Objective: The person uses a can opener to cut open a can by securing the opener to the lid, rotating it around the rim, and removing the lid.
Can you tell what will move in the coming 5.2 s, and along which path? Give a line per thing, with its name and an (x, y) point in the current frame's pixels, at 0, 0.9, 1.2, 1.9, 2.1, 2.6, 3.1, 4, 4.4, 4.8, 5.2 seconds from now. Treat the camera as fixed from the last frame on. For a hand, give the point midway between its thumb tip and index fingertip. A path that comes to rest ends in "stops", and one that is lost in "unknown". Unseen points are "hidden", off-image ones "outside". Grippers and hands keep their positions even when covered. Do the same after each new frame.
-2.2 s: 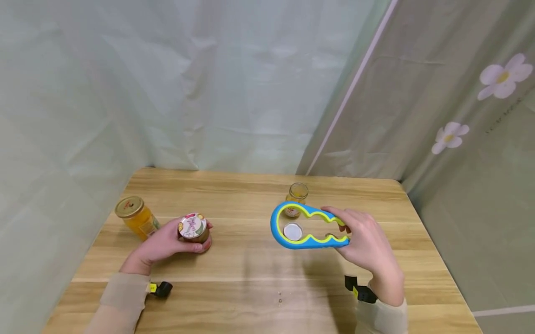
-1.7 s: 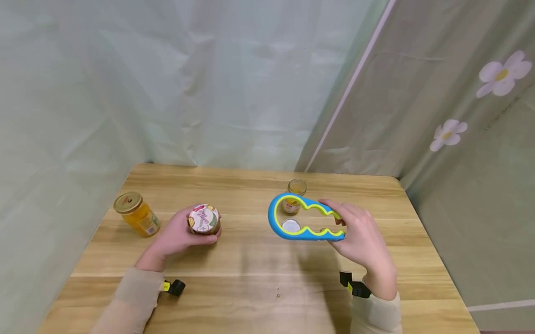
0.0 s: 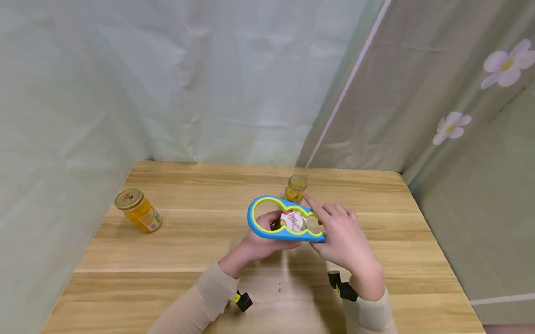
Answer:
blue and green jar opener: (286, 220) (285, 221) (286, 222) (286, 223) (285, 223) (286, 226) (286, 230) (286, 238) stops
glass jar of dark brown preserves: (284, 225) (283, 227) (283, 227) (283, 228) (283, 229) (284, 230) (284, 233) (283, 239) stops
white jar lid with pink print: (293, 221) (293, 222) (293, 223) (293, 224) (293, 225) (294, 227) (294, 231) (294, 236) stops
left hand: (290, 230) (289, 231) (290, 232) (289, 234) (289, 234) (289, 236) (290, 239) (292, 246) stops

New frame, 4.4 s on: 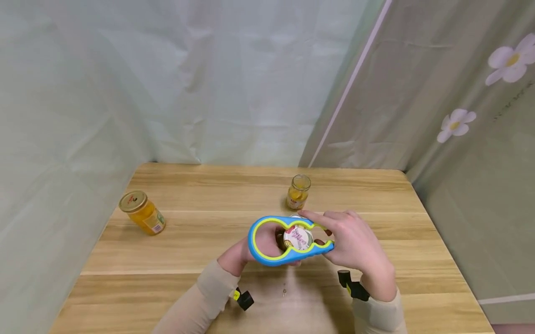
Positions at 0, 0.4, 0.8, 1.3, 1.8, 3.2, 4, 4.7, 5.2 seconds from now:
blue and green jar opener: (290, 239) (290, 239) (290, 241) (290, 242) (290, 242) (294, 231) (305, 211) (321, 195) (322, 194)
glass jar of dark brown preserves: (287, 239) (286, 239) (287, 240) (286, 242) (286, 241) (287, 240) (288, 233) (283, 222) (277, 212)
white jar lid with pink print: (298, 238) (298, 237) (298, 239) (299, 240) (298, 239) (302, 231) (313, 214) (328, 197) (328, 198)
left hand: (294, 249) (295, 248) (296, 250) (295, 250) (295, 251) (294, 251) (291, 235) (285, 230) (278, 219)
right hand: (304, 229) (304, 229) (303, 228) (302, 230) (301, 230) (303, 223) (314, 210) (328, 200) (327, 200)

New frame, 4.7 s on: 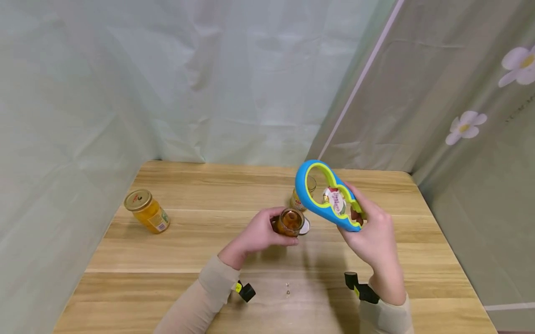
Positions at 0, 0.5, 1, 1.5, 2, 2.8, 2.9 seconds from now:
glass jar of dark brown preserves: (288, 224) (282, 213) (273, 200) (272, 193) (269, 191) stops
left hand: (290, 232) (283, 220) (274, 204) (271, 194) (269, 190) stops

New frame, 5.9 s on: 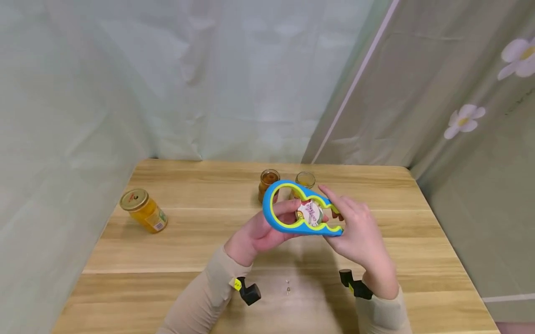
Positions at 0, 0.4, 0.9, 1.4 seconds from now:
blue and green jar opener: (302, 210) (302, 211) (308, 207) (316, 199)
white jar lid with pink print: (310, 213) (310, 214) (301, 205) hidden
left hand: (300, 202) (301, 204) (295, 200) (278, 191)
right hand: (311, 209) (313, 210) (316, 208) (325, 202)

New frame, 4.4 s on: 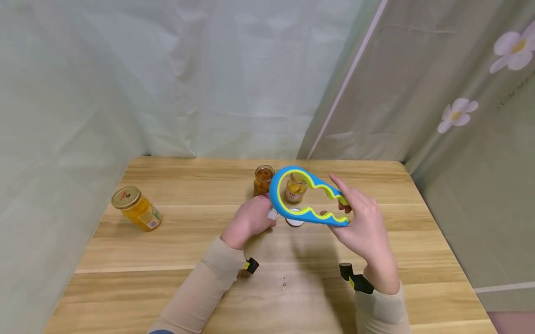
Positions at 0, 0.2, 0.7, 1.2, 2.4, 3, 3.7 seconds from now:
left hand: (264, 219) (262, 216) (258, 215) (261, 215) (265, 214) (265, 205) unknown

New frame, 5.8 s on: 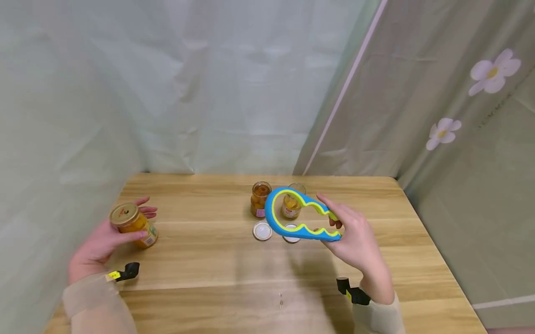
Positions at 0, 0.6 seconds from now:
left hand: (135, 216) (144, 225)

